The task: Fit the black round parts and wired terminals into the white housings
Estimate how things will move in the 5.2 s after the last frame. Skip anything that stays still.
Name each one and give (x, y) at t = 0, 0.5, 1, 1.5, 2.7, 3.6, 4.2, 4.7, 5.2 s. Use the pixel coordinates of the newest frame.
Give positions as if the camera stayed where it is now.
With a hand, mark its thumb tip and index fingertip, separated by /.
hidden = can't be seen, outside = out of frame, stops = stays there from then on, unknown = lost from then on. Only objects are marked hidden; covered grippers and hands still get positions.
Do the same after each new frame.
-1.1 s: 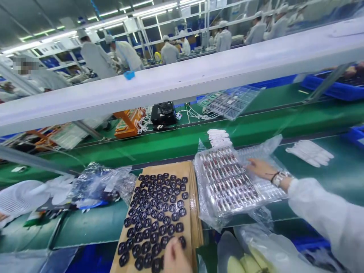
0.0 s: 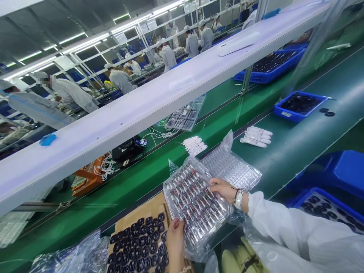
clear plastic terminal tray: (193, 203) (195, 206) (193, 210) (195, 212) (314, 109) outside hidden hidden outside
batch of silver wired terminals: (193, 203) (196, 206) (194, 209) (196, 210) (308, 113) outside hidden hidden outside
right hand: (208, 189)/(208, 187) (208, 194)/(204, 187) (209, 190)/(203, 188) (210, 194)/(205, 190) (319, 120)/(300, 111) outside unknown

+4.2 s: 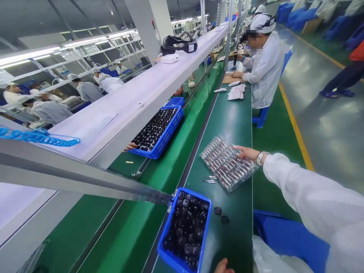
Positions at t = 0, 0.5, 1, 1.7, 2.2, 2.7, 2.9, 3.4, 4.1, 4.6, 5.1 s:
clear plastic terminal tray: hidden hidden (216, 154) (209, 156) (211, 158) (209, 156) (204, 159) (205, 163) (206, 162) (198, 160) (205, 137)
clear plastic tray: hidden hidden hidden hidden hidden hidden (213, 152) (219, 147) (224, 142) (228, 138) (206, 136)
batch of silver wired terminals: hidden hidden (215, 153) (208, 167) stops

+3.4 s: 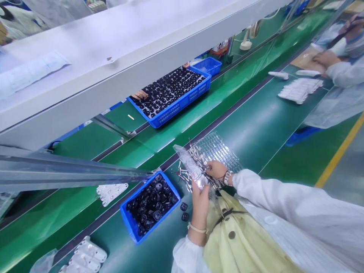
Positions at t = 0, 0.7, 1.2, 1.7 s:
clear plastic terminal tray: (191, 167) (192, 170) (181, 168) (202, 152)
clear plastic tray: (219, 154) (228, 153) (234, 157) (207, 145)
left hand: (207, 185)/(194, 173) (193, 186)/(195, 187) (187, 189)/(181, 181) (241, 180)/(229, 159)
right hand: (207, 170)/(208, 167) (227, 154)/(229, 159) (236, 154)/(240, 160) (223, 163)/(226, 162)

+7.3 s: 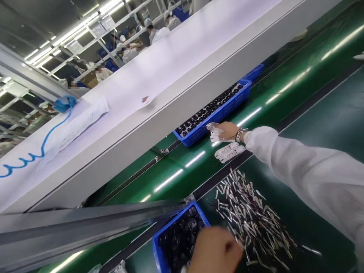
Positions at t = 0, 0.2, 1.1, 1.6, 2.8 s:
bunch of white housings: (216, 133) (245, 128) (326, 155) outside outside
pair of white housings: (230, 152) (233, 147) (234, 167) outside outside
left hand: (234, 221)/(230, 224) (233, 155)/(229, 154) (224, 180)/(222, 184) outside outside
right hand: (220, 137)/(216, 130) (244, 128)/(241, 122) (325, 153)/(310, 146) outside outside/(143, 257)

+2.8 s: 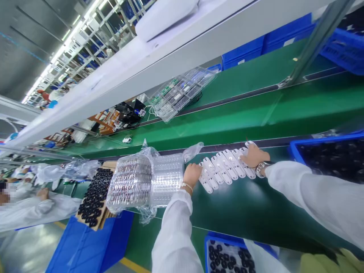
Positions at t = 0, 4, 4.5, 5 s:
right hand: (241, 156)/(249, 147) outside outside unknown

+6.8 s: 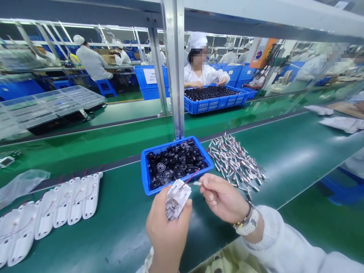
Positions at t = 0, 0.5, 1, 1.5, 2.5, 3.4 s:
white housing with green circuit board: (177, 200) (190, 221) (177, 218) (171, 222) (144, 223) (186, 252)
silver terminal with red wire: (197, 183) (189, 185) (168, 185) (162, 187) (137, 193) hidden
black round part: hidden hidden hidden hidden (162, 163) (178, 212)
left hand: (183, 199)/(173, 187) (187, 198)/(200, 216) (171, 202)/(185, 221) (164, 203)/(175, 206) (136, 206)/(152, 198) (173, 227)/(190, 226)
right hand: (202, 182)/(204, 184) (195, 191)/(189, 191) (177, 193)/(169, 183) (166, 213)/(163, 181) (163, 163)/(157, 166) (179, 212)/(178, 206)

